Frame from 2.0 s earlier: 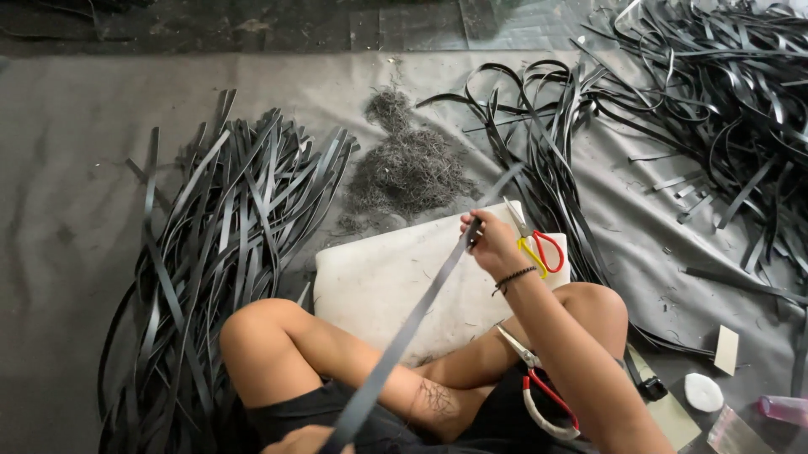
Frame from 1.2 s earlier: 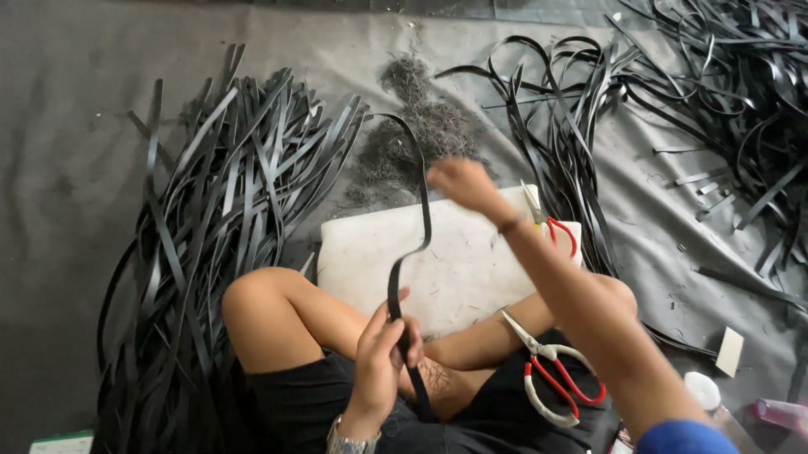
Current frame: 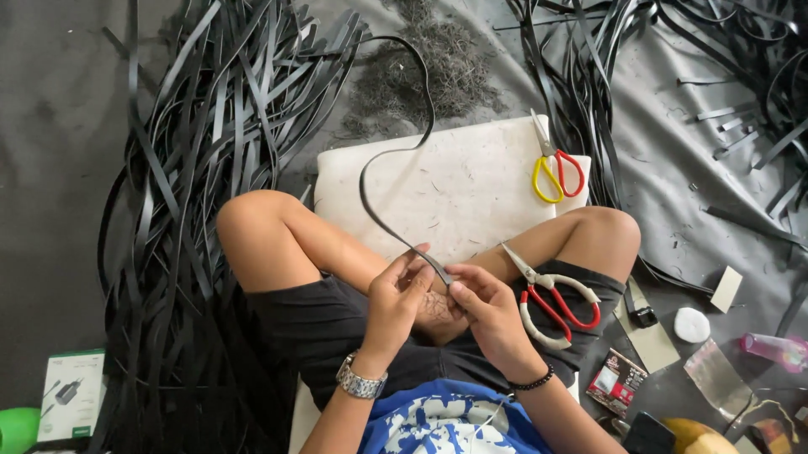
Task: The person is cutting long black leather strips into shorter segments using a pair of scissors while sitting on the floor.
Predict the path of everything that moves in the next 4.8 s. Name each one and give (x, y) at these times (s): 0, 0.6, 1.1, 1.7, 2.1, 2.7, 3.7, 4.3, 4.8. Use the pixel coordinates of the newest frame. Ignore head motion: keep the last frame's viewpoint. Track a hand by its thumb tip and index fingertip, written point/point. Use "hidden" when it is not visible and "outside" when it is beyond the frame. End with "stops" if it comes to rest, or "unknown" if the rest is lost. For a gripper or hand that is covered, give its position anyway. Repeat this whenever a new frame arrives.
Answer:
long black leather strip: (401, 150) (414, 146) (415, 147) (409, 155) (406, 156) (405, 163) (402, 174) (399, 186) (379, 186)
red and white handled scissors: (544, 290) (544, 290) (544, 290) (534, 282) (511, 319) (480, 336) (480, 337) (494, 330) (493, 334)
left hand: (430, 275)/(431, 248) (439, 287)/(439, 253) (440, 290)/(426, 241) (422, 281)/(390, 226) (417, 283)/(386, 228) (440, 297)/(416, 242) (435, 304)/(410, 250) (445, 304)/(421, 251) (400, 274)/(378, 230)
right hand: (456, 288)/(446, 269) (456, 296)/(445, 287) (449, 302)/(447, 288) (531, 309)/(542, 271) (494, 331)/(498, 290) (452, 337)/(471, 325) (457, 337)/(466, 324) (458, 323)/(464, 327) (464, 331)/(476, 340)

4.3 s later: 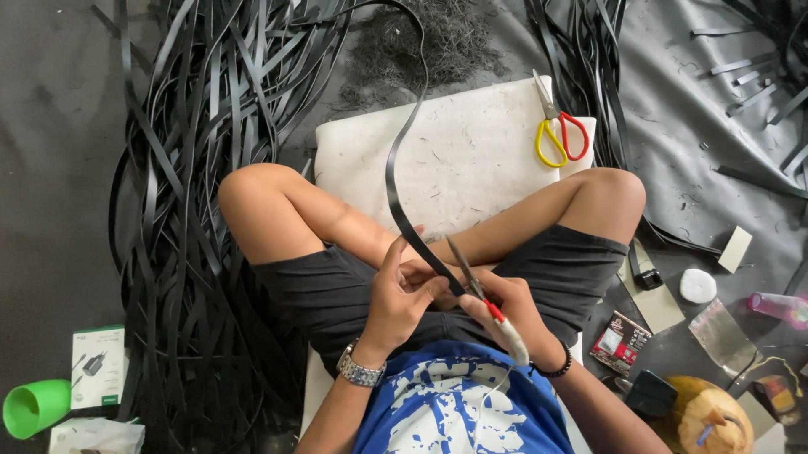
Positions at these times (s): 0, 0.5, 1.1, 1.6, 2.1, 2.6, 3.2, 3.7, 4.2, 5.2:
long black leather strip: (391, 158) (370, 159) (382, 169) (384, 177) (395, 184) (398, 188) (401, 197) (389, 202) (391, 212) (395, 215)
red and white handled scissors: (490, 306) (490, 310) (473, 317) (471, 318) (472, 316) (477, 314) (484, 320) (487, 302) (466, 314) (466, 316)
left hand: (444, 279)/(418, 225) (396, 250)/(372, 206) (420, 268)/(392, 224) (426, 273)/(399, 231) (433, 279)/(407, 235) (435, 283)/(410, 239) (412, 253)/(392, 211) (400, 248)/(398, 230) (411, 261)/(403, 243) (419, 272)/(410, 256)
right hand: (457, 298)/(464, 301) (463, 305)/(476, 315) (461, 315)/(467, 308) (459, 311)/(472, 308) (463, 309)/(476, 308) (458, 302)/(475, 306) (456, 313)/(468, 326) (469, 293)/(474, 316) (451, 312)/(457, 308) (454, 310)/(470, 312)

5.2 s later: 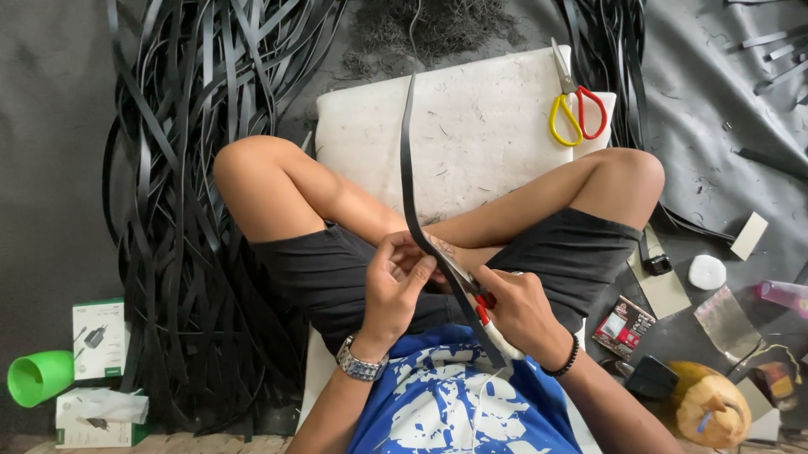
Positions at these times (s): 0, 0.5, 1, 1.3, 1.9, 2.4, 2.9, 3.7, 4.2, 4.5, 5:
long black leather strip: (408, 195) (407, 195) (371, 191) (390, 197) (387, 198) (390, 199) (398, 199) (391, 206) (386, 209) (391, 211) (377, 210)
red and white handled scissors: (480, 303) (499, 296) (498, 306) (478, 298) (476, 298) (474, 296) (494, 298) (482, 298) (480, 296) (498, 291) (509, 305)
left hand: (432, 256)/(422, 238) (430, 251)/(423, 233) (394, 228)/(382, 204) (421, 246)/(406, 222) (418, 248)/(403, 224) (421, 249)/(406, 226) (422, 247)/(412, 223) (423, 246)/(407, 227) (422, 249)/(405, 227) (427, 252)/(408, 225) (394, 226)/(382, 207)
right hand: (466, 295)/(481, 297) (464, 294)/(477, 304) (474, 307)/(485, 302) (468, 297)/(475, 289) (466, 291)/(481, 289) (475, 290)/(473, 283) (457, 292)/(478, 300) (468, 289)/(484, 287) (477, 291)/(477, 286) (466, 289)/(481, 303) (482, 296)/(493, 290)

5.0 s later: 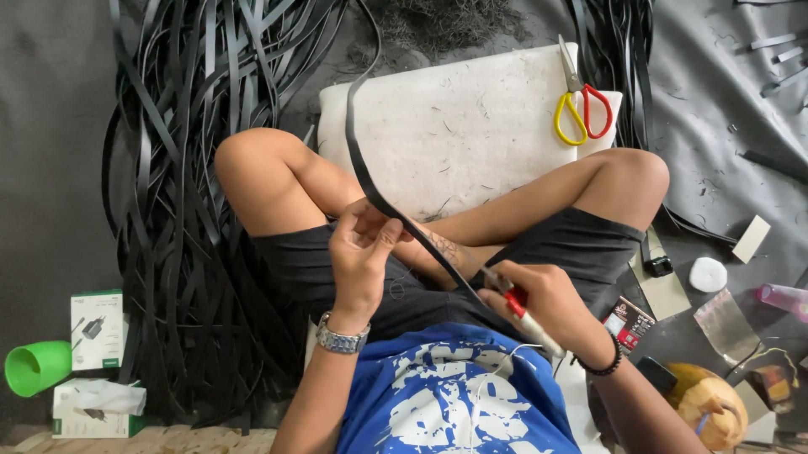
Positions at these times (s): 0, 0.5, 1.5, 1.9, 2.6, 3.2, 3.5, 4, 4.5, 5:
long black leather strip: (381, 204) (394, 209) (397, 211) (402, 211) (399, 211) (384, 206) (393, 208) (400, 215) (399, 215) (413, 217)
red and white handled scissors: (511, 301) (480, 294) (481, 293) (480, 292) (496, 297) (521, 290) (494, 297) (484, 295) (485, 293) (500, 294)
left hand: (398, 220)/(386, 201) (423, 237)/(410, 217) (424, 240)/(410, 219) (431, 245)/(415, 221) (408, 228)/(402, 211) (402, 221)/(388, 203) (417, 230)/(403, 211) (426, 241)/(413, 220) (425, 244)/(409, 221) (431, 246)/(421, 220)
right hand: (485, 293)/(496, 287) (469, 288)/(477, 278) (468, 286)/(478, 282) (475, 285)/(477, 278) (469, 290)/(486, 299) (495, 290)/(508, 290) (479, 291)/(492, 284) (476, 289)/(483, 286) (478, 287)/(485, 280) (472, 290)/(489, 296)

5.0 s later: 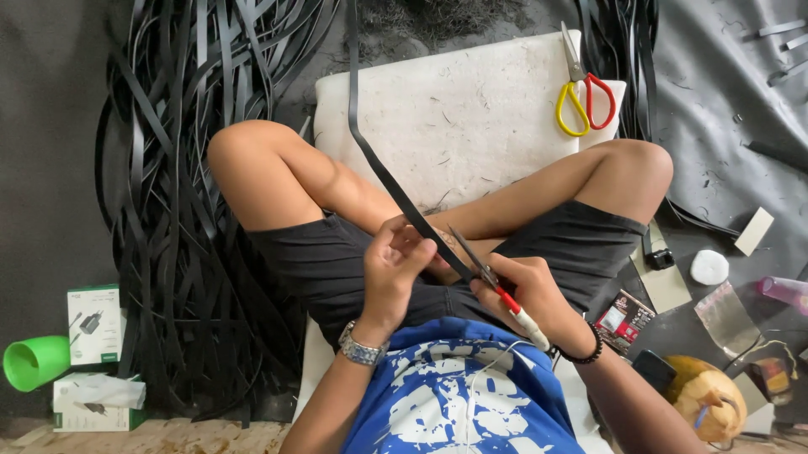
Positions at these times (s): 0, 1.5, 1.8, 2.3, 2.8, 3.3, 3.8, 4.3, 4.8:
long black leather strip: (412, 213) (402, 217) (406, 216) (399, 215) (400, 217) (403, 215) (390, 211) (405, 216) (403, 216)
red and white handled scissors: (500, 291) (494, 291) (496, 299) (486, 293) (479, 292) (500, 286) (508, 291) (483, 293) (482, 292)
left hand: (430, 243)/(419, 216) (426, 247)/(415, 226) (416, 236)/(410, 217) (423, 239)/(407, 217) (424, 243)/(411, 222) (426, 243)/(415, 220) (393, 221)/(382, 200) (421, 241)/(411, 220) (422, 242)/(411, 218)
right hand: (471, 288)/(489, 294) (472, 283)/(485, 287) (467, 292)/(482, 299) (473, 287)/(486, 281) (473, 283)/(475, 279) (469, 282)/(487, 293) (484, 288)/(494, 286) (476, 288)/(477, 280) (476, 282)/(480, 286)

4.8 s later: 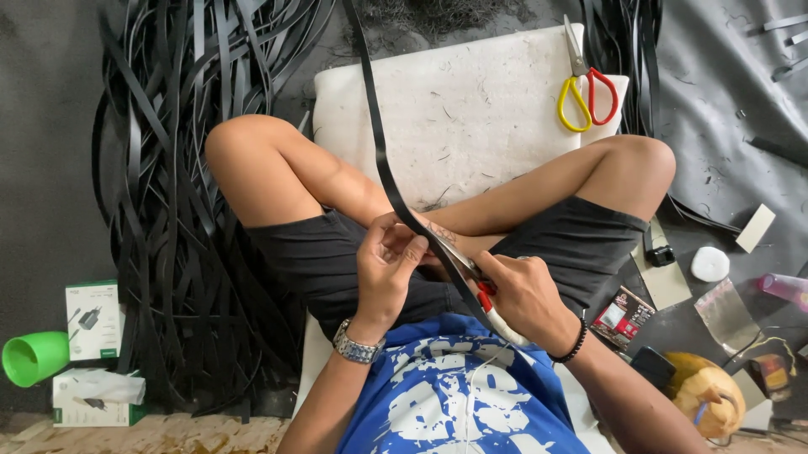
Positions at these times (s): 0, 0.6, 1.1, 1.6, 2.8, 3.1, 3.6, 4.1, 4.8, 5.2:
long black leather strip: (403, 212) (407, 211) (393, 208) (403, 214) (398, 209) (391, 208) (404, 215) (403, 215) (421, 215) (422, 214)
red and white handled scissors: (482, 289) (500, 293) (496, 296) (479, 289) (507, 276) (494, 295) (481, 288) (480, 288) (495, 303) (500, 299)
left hand: (422, 238)/(411, 213) (406, 220)/(402, 203) (402, 222)/(390, 201) (421, 235)/(408, 213) (400, 219)/(391, 200) (401, 219)/(389, 200) (422, 234)/(411, 217) (422, 234)/(411, 217) (402, 219)/(411, 237) (421, 219)/(418, 214)
right hand: (476, 278)/(480, 282) (470, 285)/(481, 292) (472, 294)/(482, 280) (473, 286)/(473, 277) (481, 267)/(492, 294) (478, 291)/(484, 280) (479, 283)/(479, 279) (479, 279)/(479, 280) (466, 297)/(477, 306) (472, 299)/(481, 305)

